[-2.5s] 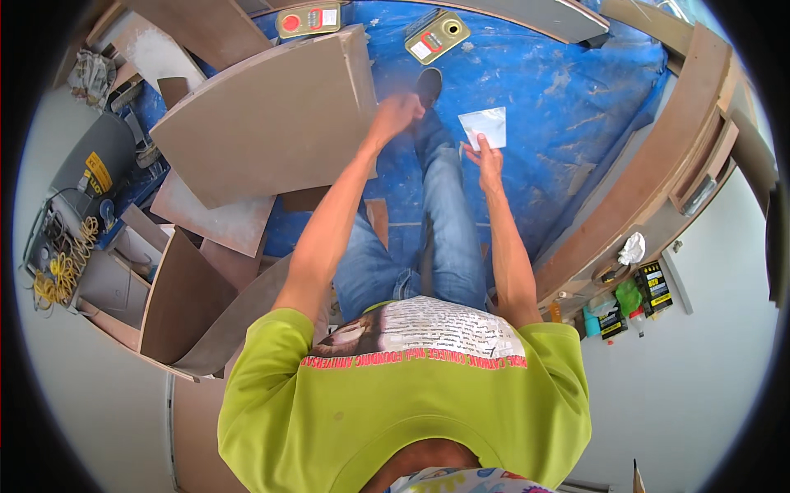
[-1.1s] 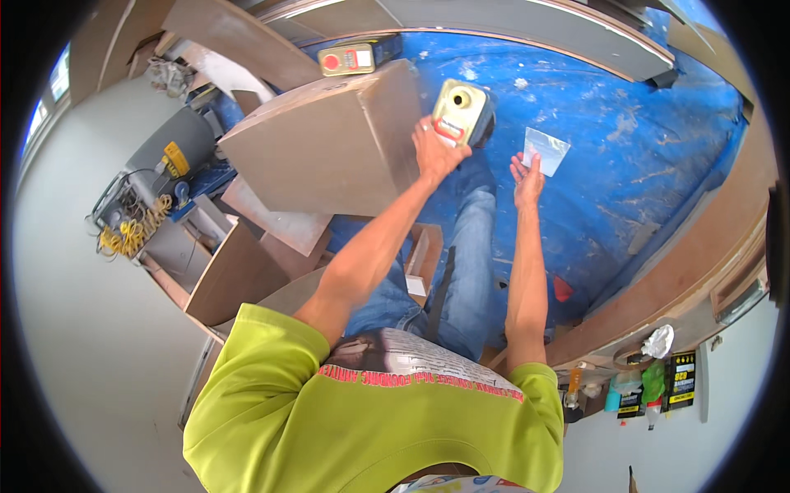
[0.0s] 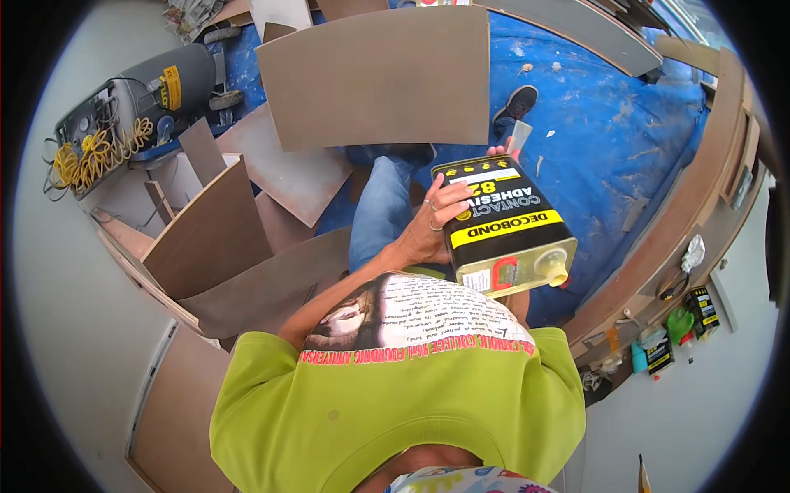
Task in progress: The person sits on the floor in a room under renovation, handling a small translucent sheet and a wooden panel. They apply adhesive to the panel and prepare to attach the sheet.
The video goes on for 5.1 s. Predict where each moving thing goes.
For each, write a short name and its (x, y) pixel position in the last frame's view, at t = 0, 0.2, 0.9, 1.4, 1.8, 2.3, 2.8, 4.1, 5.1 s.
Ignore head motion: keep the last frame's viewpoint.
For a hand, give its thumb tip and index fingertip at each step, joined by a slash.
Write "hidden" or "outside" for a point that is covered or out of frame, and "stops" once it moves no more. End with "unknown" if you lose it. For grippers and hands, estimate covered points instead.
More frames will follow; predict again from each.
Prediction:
black and gold contact adhesive can: (500, 224) (436, 198) (325, 159) (343, 145) (347, 148) (320, 153) (256, 169) (353, 146) (350, 137)
small translucent spreader sheet: (518, 136) (455, 122) (504, 197) (508, 199) (521, 199) (510, 196) (482, 182) (499, 191) (430, 132)
left hand: (471, 244)/(467, 206) (417, 221)/(384, 181) (323, 182)/(293, 153) (338, 166)/(306, 129) (340, 167)/(312, 127) (317, 170)/(291, 136) (255, 179)/(232, 155) (344, 162)/(324, 117) (336, 172)/(313, 137)
right hand: (510, 147)/(485, 138) (461, 143)/(442, 135) (501, 206)/(492, 199) (505, 206)/(495, 201) (517, 206)/(510, 202) (506, 202)/(507, 194) (478, 192)/(480, 183) (506, 198)/(501, 188) (448, 142)/(432, 126)

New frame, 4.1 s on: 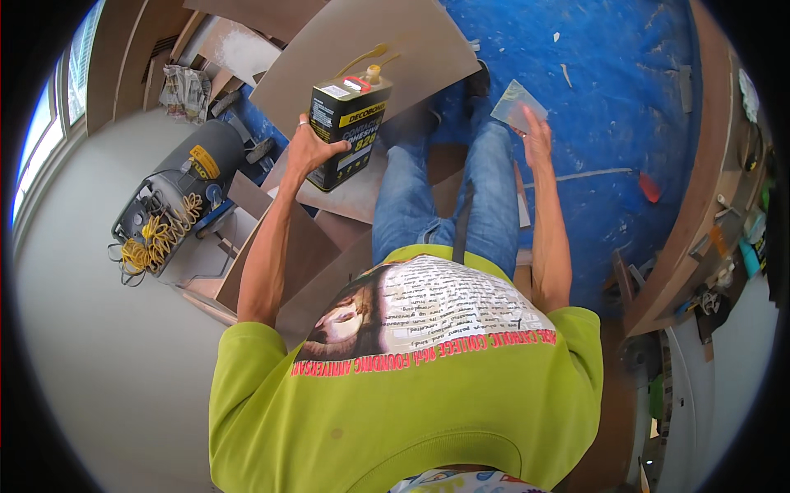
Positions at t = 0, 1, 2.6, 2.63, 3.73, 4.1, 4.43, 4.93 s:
black and gold contact adhesive can: (347, 129) (346, 123) (554, 12) (551, 8) (509, 4) stops
small translucent spreader sheet: (517, 107) (412, 83) (596, 1) (598, 2) outside (453, 2) (411, 38) (423, 36)
left hand: (345, 146)/(311, 119) (348, 159)/(316, 139) (548, 40)/(519, 4) (544, 33)/(515, 1) (504, 96)/(502, 93) (433, 99)/(434, 105) (446, 93)/(444, 94) (433, 86)/(435, 90)
right hand: (526, 110)/(520, 104) (433, 82)/(410, 76) (603, 8)/(596, 4) (602, 8)/(597, 5) outside (453, 3)/outside (422, 27)/(405, 35) (433, 27)/(428, 42)

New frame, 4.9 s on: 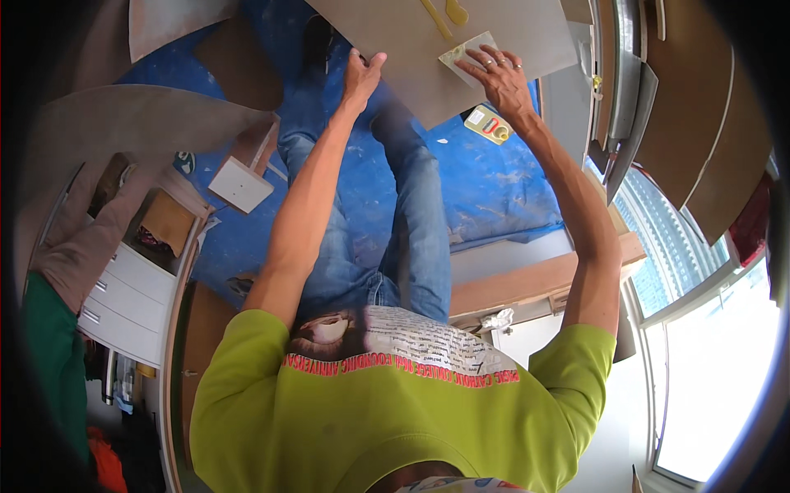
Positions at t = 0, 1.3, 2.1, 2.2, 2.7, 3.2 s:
small translucent spreader sheet: (469, 58) (489, 51) (451, 58) (447, 43) (501, 135) (469, 25)
left hand: (383, 56)/(373, 54) (388, 53)/(378, 50) (376, 44)/(365, 42) (372, 42)/(362, 41) (375, 46)/(365, 45) (358, 33)/(349, 34)
right hand: (484, 75)/(460, 63) (505, 68)/(481, 56) (469, 63)/(441, 50) (466, 55)/(438, 42) (509, 143)/(492, 129) (481, 50)/(471, 24)

